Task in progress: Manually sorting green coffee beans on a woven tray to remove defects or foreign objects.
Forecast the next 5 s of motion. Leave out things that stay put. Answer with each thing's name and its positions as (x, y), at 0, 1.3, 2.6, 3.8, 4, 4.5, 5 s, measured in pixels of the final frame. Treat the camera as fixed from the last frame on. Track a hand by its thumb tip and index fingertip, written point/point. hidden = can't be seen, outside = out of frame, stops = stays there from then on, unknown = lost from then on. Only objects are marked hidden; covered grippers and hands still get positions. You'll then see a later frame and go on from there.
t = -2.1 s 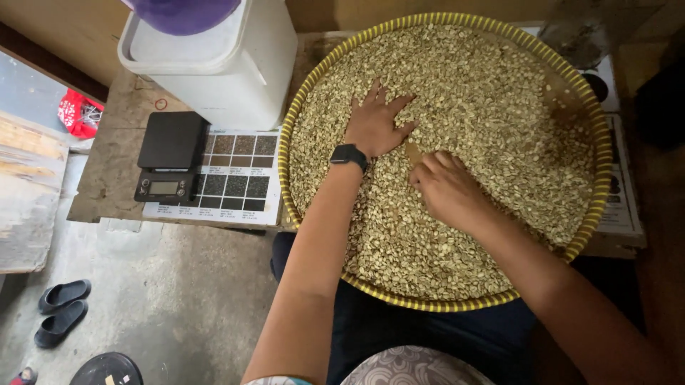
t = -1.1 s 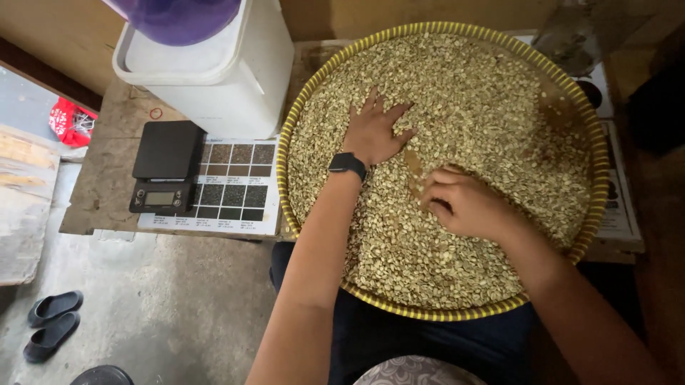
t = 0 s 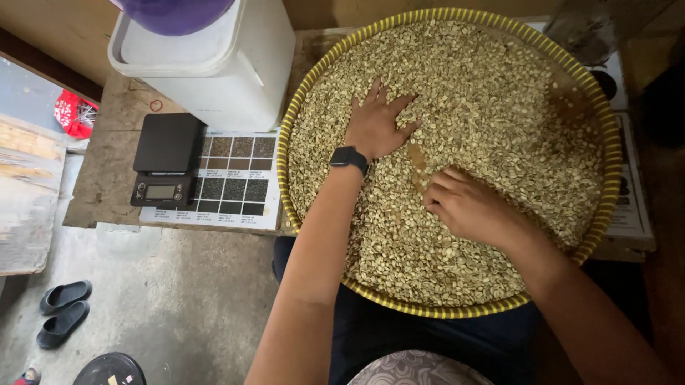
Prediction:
right hand: (435, 206)/(436, 209) (453, 184)/(450, 176) (602, 27)/(606, 33) (451, 212)/(437, 210) (439, 217)/(430, 211) (438, 208)/(433, 208) (434, 211)/(431, 209)

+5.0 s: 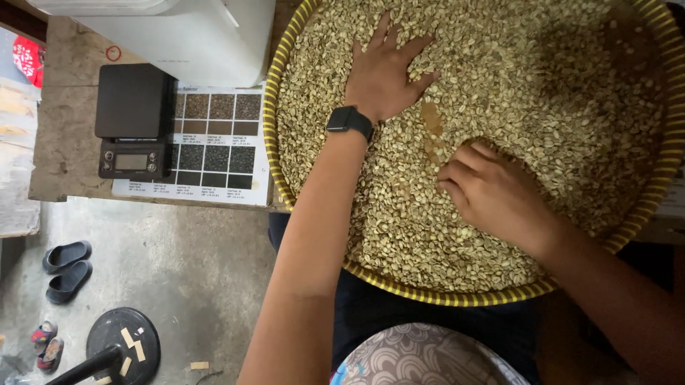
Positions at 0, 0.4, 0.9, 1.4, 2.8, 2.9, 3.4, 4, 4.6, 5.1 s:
left hand: (436, 77)/(429, 39) (435, 75)/(429, 38) (436, 72)/(429, 34) (435, 72)/(429, 34) (431, 71)/(419, 33) (426, 75)/(417, 34) (421, 85)/(419, 40) (422, 90)/(419, 49) (428, 91)/(417, 48) (431, 93)/(422, 46)
right hand: (448, 183)/(444, 179) (458, 181)/(445, 173) (470, 177)/(448, 171) (455, 176)/(442, 175) (680, 181)/(673, 171) (667, 177)/(677, 167) (475, 173)/(473, 170) (483, 182)/(481, 177) outside outside

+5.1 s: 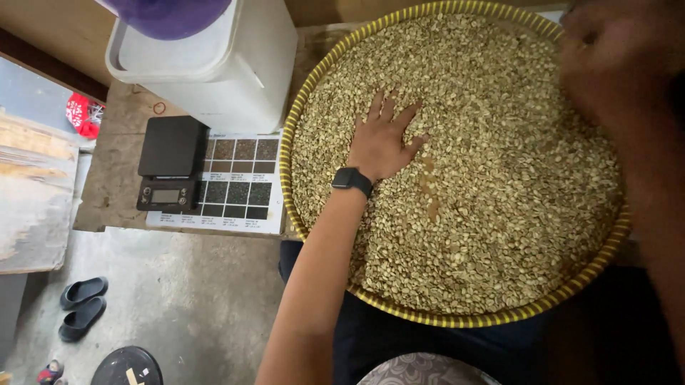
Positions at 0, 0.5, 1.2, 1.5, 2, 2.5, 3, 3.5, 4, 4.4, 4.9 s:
left hand: (426, 138)/(418, 103) (418, 137)/(418, 105) (421, 137)/(418, 106) (421, 137)/(419, 106) (433, 143)/(429, 106) (411, 146)/(407, 111) (395, 210)/(403, 213) (400, 233)/(404, 238) (424, 219)/(431, 219) (456, 207)/(465, 205) (398, 179)/(390, 145)
right hand: (582, 32)/(584, 40) (451, 198)/(450, 200) (442, 210)/(445, 214) (437, 209)/(442, 206) (541, 220)/(540, 215) (652, 217)/(655, 215) (653, 223)/(657, 210) (650, 230)/(664, 216) (516, 229)/(520, 213) (474, 215)/(470, 201) (597, 73)/(598, 76)

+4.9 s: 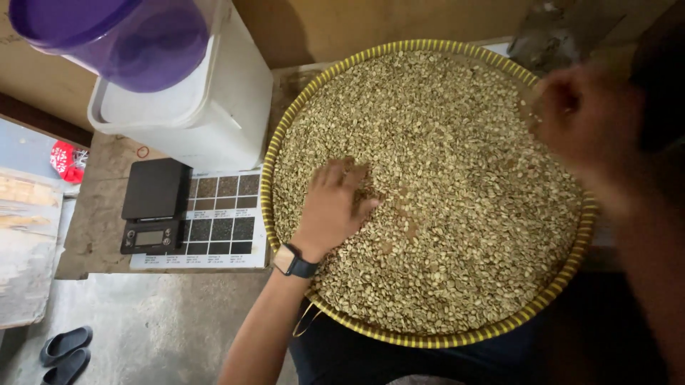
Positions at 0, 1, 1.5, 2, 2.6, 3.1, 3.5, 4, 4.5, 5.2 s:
left hand: (378, 198)/(368, 167) (378, 201)/(350, 160) (379, 201)/(350, 160) (375, 199)/(351, 158) (379, 198)/(354, 159) (455, 225)/(425, 188) (401, 205)/(397, 190) (324, 155)/(322, 152) (324, 151)/(322, 154) (413, 147)/(417, 148)
right hand: (545, 92)/(548, 95) (412, 205)/(407, 197) (414, 211)/(412, 198) (559, 12)/(558, 8) (473, 102)/(473, 104) (438, 128)/(453, 105) (430, 145)/(433, 117) (417, 164)/(411, 133) (415, 167)/(409, 136) (421, 152)/(411, 136)

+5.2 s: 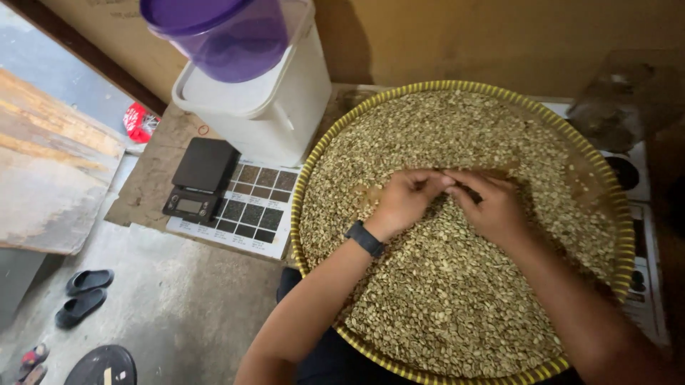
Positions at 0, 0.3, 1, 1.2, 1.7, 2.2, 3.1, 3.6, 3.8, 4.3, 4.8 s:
left hand: (446, 180)/(450, 182) (399, 179)/(398, 164) (356, 173)/(363, 170) (352, 172)/(356, 176) (353, 170)/(353, 171) (360, 172)/(364, 171) (422, 183)/(429, 185) (434, 186)/(439, 183) (428, 181)/(419, 165) (411, 180)/(389, 147) (414, 181)/(396, 148)
right hand: (454, 186)/(447, 170) (456, 186)/(447, 178) (476, 176)/(463, 169) (480, 175)/(468, 165) (475, 177)/(472, 160) (477, 178)/(473, 159) (450, 191)/(441, 180) (451, 189)/(446, 187) (480, 171)/(481, 168) (670, 87)/(668, 84) (567, 120)/(566, 117)

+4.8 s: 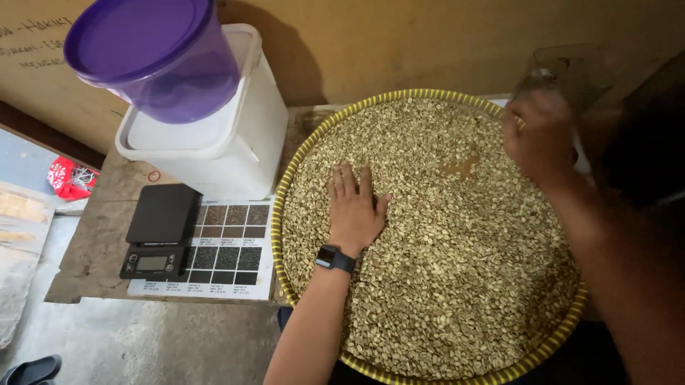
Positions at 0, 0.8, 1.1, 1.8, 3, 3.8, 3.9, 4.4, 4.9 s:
left hand: (388, 193)/(364, 164) (392, 195)/(380, 170) (397, 199)/(393, 172) (426, 227)/(434, 215) (381, 189)/(368, 169) (412, 202)/(381, 168) (413, 205)/(382, 169) (412, 204)/(383, 170) (413, 209)/(392, 171)
right hand: (513, 116)/(512, 113) (452, 160)/(449, 156) (451, 157)/(449, 154) (552, 92)/(555, 86) (401, 202)/(400, 171) (447, 161)/(443, 156) (455, 159)/(452, 156) (454, 164)/(455, 160) (546, 94)/(549, 92)

